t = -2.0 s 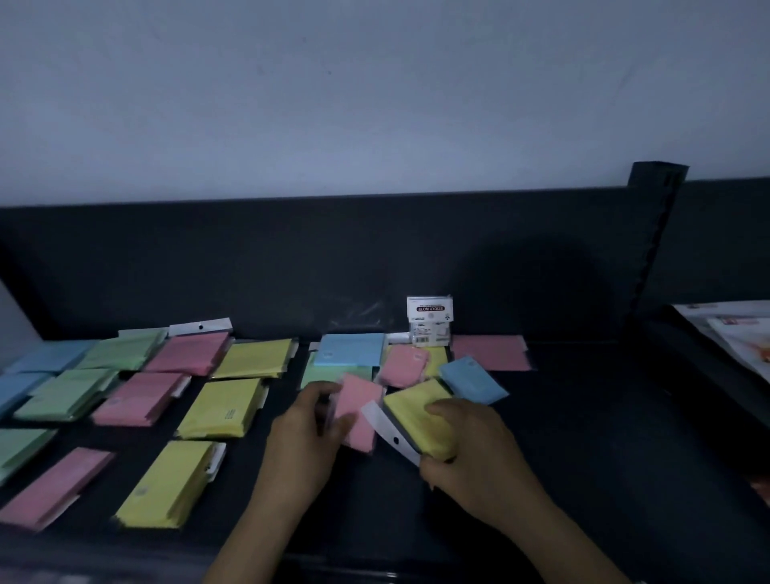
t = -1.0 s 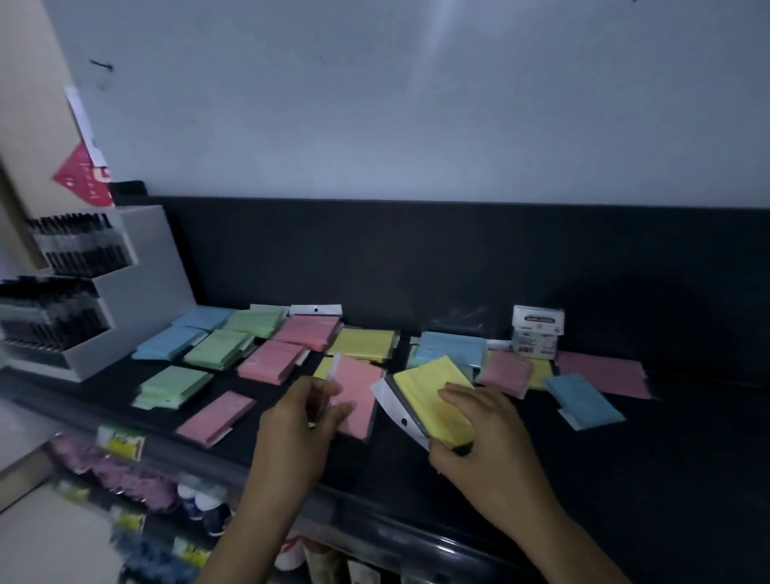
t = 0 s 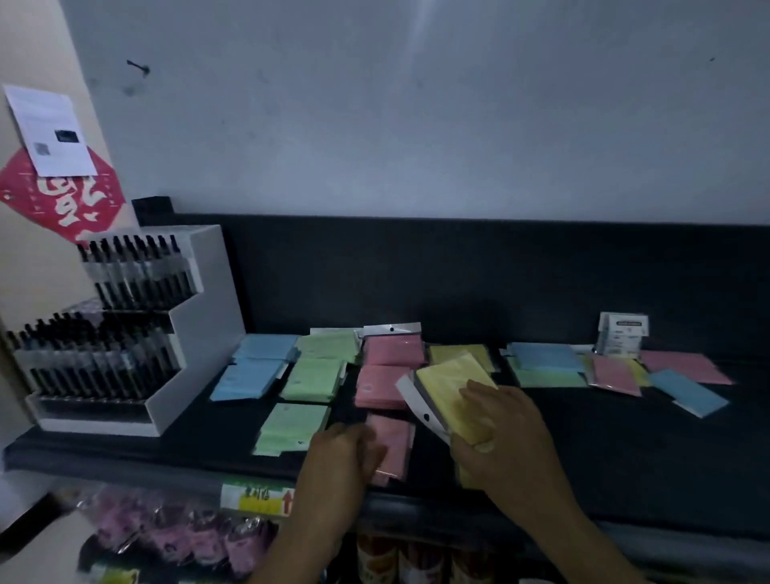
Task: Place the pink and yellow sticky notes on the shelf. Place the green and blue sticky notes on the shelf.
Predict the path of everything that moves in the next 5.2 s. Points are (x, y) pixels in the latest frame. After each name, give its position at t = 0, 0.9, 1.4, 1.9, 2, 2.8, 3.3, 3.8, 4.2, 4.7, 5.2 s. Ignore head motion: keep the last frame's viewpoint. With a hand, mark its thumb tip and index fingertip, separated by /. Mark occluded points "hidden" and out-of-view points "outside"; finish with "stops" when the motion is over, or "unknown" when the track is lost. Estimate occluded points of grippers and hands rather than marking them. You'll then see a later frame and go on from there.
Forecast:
large yellow sticky note pack: (457, 395) (431, 442) (474, 335) (464, 354) stops
large green sticky note pack: (547, 377) (547, 377) (547, 377) (547, 377) (547, 377) (535, 362) (583, 337) (577, 323) (512, 324) (421, 336) (256, 375)
large blue sticky note pack: (546, 356) (546, 356) (546, 356) (546, 356) (520, 349) (528, 357) (590, 321) (578, 318) (508, 318) (455, 350) (391, 358)
left hand: (381, 447)/(374, 439) (425, 427)/(425, 383) (413, 378)/(413, 345) (416, 388)/(413, 372) (431, 389)/(428, 375) (483, 406)/(481, 383) (519, 380)/(515, 347) (589, 370)/(569, 316) (540, 362)/(511, 319) (411, 358)/(412, 375) (251, 385)/(258, 397)
right hand: (450, 442)/(456, 388) (453, 414)/(451, 418) (496, 333)/(499, 341) (499, 339)/(512, 330) (504, 352)/(516, 333) (545, 364)/(544, 356) (587, 334)/(595, 350) (570, 339)/(564, 342) (520, 358)/(511, 324) (486, 369)/(464, 343) (425, 359)/(404, 344)

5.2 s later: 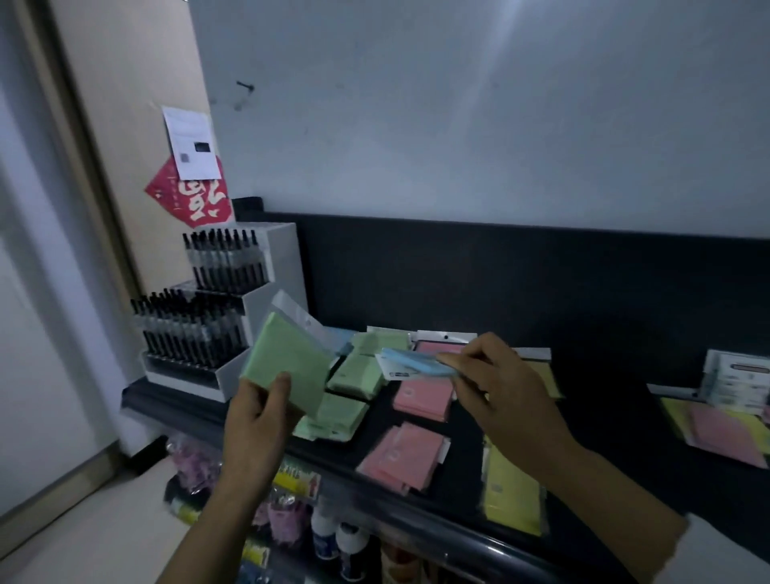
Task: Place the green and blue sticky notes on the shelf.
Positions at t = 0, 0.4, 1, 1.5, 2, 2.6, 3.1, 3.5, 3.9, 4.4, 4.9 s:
large green sticky note pack: (289, 361) (215, 347) (180, 290) (177, 291) (207, 303) (278, 325) (380, 330) (376, 342) stops
large blue sticky note pack: (416, 364) (350, 341) (319, 326) (322, 324) (318, 336) (321, 336) stops
left hand: (285, 370)/(290, 382) (222, 355)/(225, 359) (202, 309)/(206, 318) (195, 308)/(178, 326) (202, 311)/(212, 325) (264, 333)/(266, 341) (276, 412)/(298, 383) (282, 398)/(300, 379) (288, 398)/(297, 375) (430, 446)/(440, 427) (708, 547)/(716, 505)
right hand: (453, 371)/(434, 352) (378, 346)/(369, 331) (328, 325)/(328, 317) (339, 328)/(337, 318) (326, 339)/(325, 344) (300, 344)/(298, 345) (394, 324)/(401, 334) (391, 338)/(399, 320) (390, 351)/(398, 325) (562, 430)/(564, 398) outside

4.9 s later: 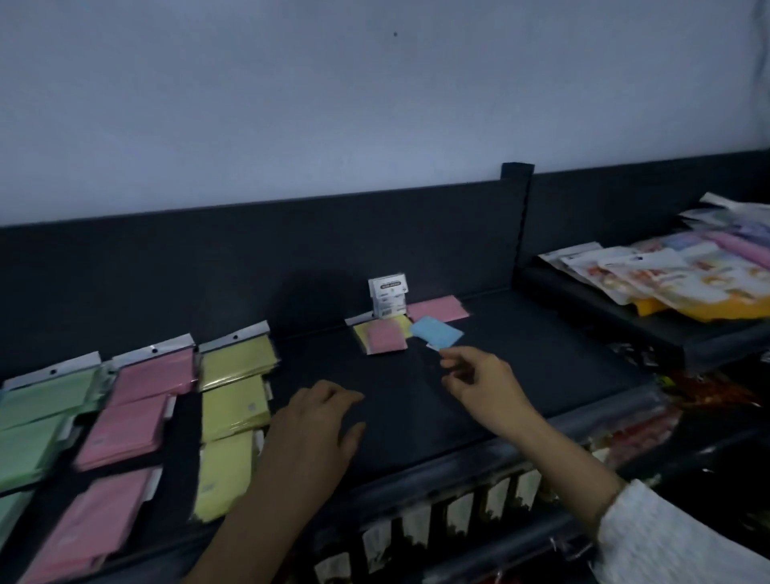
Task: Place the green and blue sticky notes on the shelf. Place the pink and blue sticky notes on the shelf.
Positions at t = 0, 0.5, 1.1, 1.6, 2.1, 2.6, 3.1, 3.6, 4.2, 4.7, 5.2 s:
small pink sticky note pack: (384, 336) (384, 336) (386, 332) (370, 334) (330, 397) (206, 481) (90, 575) (39, 545) (109, 497) (104, 503) (104, 503)
small blue sticky note pack: (436, 332) (436, 332) (432, 333) (421, 320) (396, 345) (345, 392) (267, 428) (187, 424) (172, 418) outside outside
left hand: (364, 427)/(364, 395) (399, 358)/(389, 323) (400, 344)/(378, 323) (380, 348)/(359, 327) (359, 418)/(305, 394) (250, 531)/(190, 493) outside/(55, 573) (73, 568)/outside (129, 499)/(102, 491) outside outside
right hand: (445, 379)/(438, 352) (455, 353)/(453, 328) (426, 342)/(438, 320) (420, 339)/(426, 314) (398, 371)/(389, 332) (347, 419)/(339, 377) (269, 457)/(261, 410) (191, 454)/(193, 391) (179, 441)/(200, 381) (7, 538)/(45, 447) outside

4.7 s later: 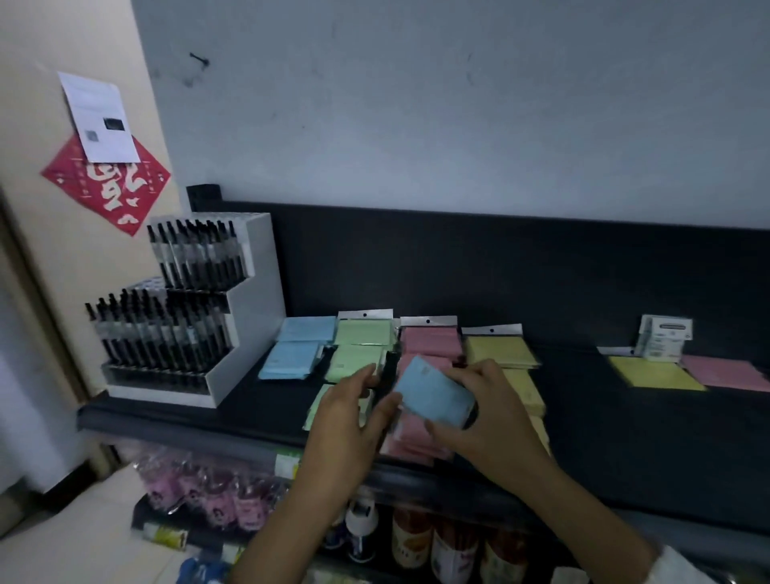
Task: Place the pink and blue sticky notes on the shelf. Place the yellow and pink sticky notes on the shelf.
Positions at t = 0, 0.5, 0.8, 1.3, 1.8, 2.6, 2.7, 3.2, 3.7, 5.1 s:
small blue sticky note pack: (433, 393) (328, 405) (269, 384) (250, 409) (266, 410) stops
large yellow sticky note pack: (656, 373) (656, 373) (656, 373) (656, 373) (656, 373) (656, 373) (656, 373) (656, 373) (663, 374) (739, 384)
large pink sticky note pack: (727, 372) (727, 372) (727, 372) (727, 372) (727, 372) (727, 372) (727, 372) (727, 372) (718, 372) (750, 387)
left hand: (397, 391)/(382, 358) (296, 403)/(301, 373) (211, 411)/(210, 389) (147, 464)/(157, 438) (331, 435)/(336, 417) (647, 414)/(645, 390) (673, 418)/(670, 394) (712, 393)/(702, 369) (672, 388)/(647, 355) (661, 417)/(673, 406)
right hand: (423, 418)/(436, 367) (320, 430)/(321, 367) (264, 395)/(277, 355) (244, 414)/(266, 388) (417, 392)/(423, 367) (745, 422)/(736, 392) (769, 420)/(758, 391) (753, 380)/(754, 350) (724, 394)/(722, 361) outside

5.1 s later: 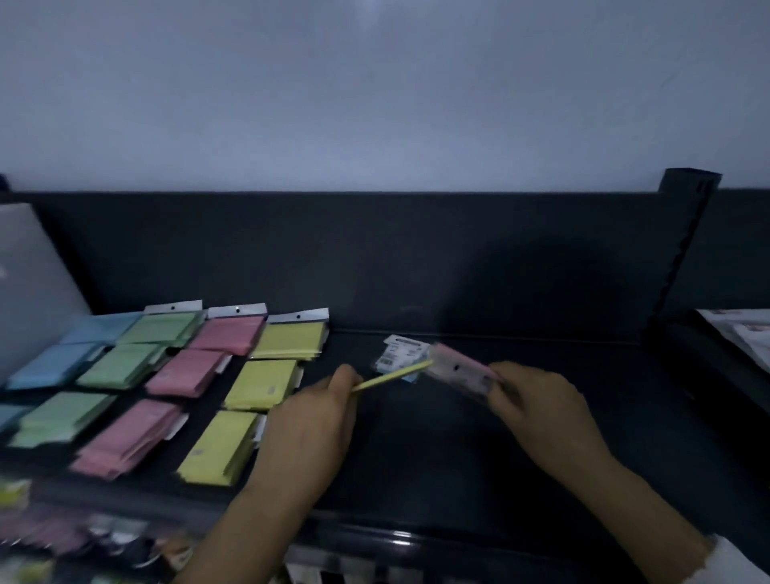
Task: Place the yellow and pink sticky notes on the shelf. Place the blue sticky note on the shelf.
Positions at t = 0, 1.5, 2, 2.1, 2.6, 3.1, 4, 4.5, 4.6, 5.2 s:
large yellow sticky note pack: (392, 374) (290, 312) (297, 337) (291, 335) (284, 336) stops
large pink sticky note pack: (462, 370) (348, 326) (326, 332) (317, 333) (212, 315) (210, 330) (223, 331) stops
small blue sticky note pack with white label: (402, 355) (402, 355) (402, 355) (402, 355) (402, 355) (402, 355) (396, 358) (393, 359) (399, 365) (492, 372)
left hand: (350, 410)/(351, 399) (240, 314)/(251, 302) (262, 340)/(264, 347) (258, 338)/(245, 348) (123, 336)/(140, 322) (50, 351)/(67, 335) (170, 346)/(190, 322) (323, 359)/(333, 328) (348, 369)/(356, 338) (448, 399)/(422, 361)
right hand: (488, 385)/(486, 392) (365, 340)/(353, 338) (337, 348)/(329, 344) (330, 347)/(325, 346) (223, 313)/(224, 311) (221, 317)/(223, 314) (321, 351)/(335, 319) (384, 386)/(386, 350) (397, 380)/(394, 352) (504, 358)/(502, 377)

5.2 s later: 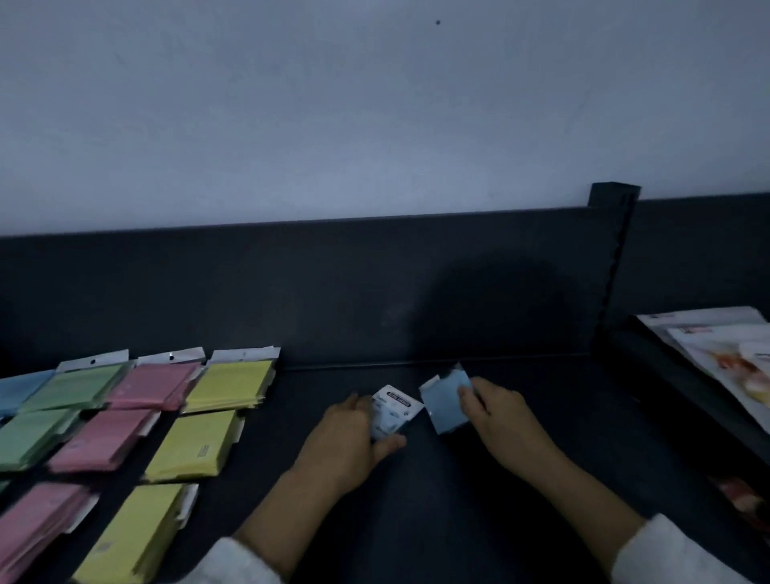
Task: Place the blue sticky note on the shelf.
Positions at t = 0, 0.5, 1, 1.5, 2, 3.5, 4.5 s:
small blue sticky note pack with white label: (448, 401) (446, 384) (358, 388) (164, 413) outside outside outside
small blue sticky note pack with white label: (391, 411) (358, 405) (283, 399) (33, 474) outside outside hidden
left hand: (404, 435)/(376, 395) (338, 392)/(345, 398) (266, 409)/(263, 400) (5, 492)/outside outside outside outside
right hand: (458, 385)/(458, 405) (464, 396)/(461, 388) (384, 400)/(379, 394) (212, 422)/(202, 409) outside outside outside

